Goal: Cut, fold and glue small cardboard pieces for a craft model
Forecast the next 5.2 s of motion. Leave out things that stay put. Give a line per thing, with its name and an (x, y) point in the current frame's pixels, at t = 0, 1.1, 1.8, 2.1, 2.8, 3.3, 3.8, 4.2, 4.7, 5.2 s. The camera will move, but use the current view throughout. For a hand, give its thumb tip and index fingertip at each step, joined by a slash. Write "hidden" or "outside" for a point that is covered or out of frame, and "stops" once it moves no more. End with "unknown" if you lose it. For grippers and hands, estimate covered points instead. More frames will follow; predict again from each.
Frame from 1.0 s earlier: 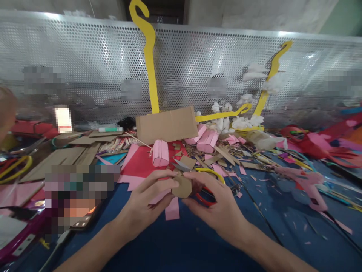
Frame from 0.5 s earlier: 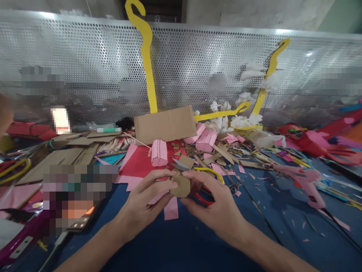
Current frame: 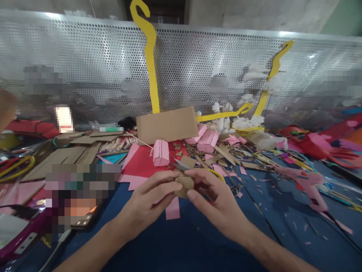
small brown cardboard model piece: (183, 186) (177, 180) (176, 181) (173, 179) (170, 176) (167, 174) (159, 171) (156, 169) (160, 169) (161, 169)
scissors with red and yellow handles: (199, 176) (199, 176) (199, 176) (199, 176) (199, 176) (197, 177) (217, 157) (198, 180) (194, 180) (195, 180)
left hand: (170, 192)/(181, 188) (182, 200)/(172, 164) (179, 195)/(173, 165) (179, 194)/(169, 164) (175, 188)/(168, 161) (169, 180)/(167, 161) (159, 178)/(162, 154) (160, 184)/(161, 152) (166, 185)/(163, 154) (168, 185)/(163, 155)
right hand: (188, 192)/(186, 178) (185, 192)/(189, 195) (182, 194)/(185, 198) (188, 194)/(185, 182) (198, 178)/(194, 170) (206, 189)/(200, 180) (210, 172)/(215, 161) (198, 193)/(203, 172) (197, 188)/(200, 171) (199, 190)/(204, 173)

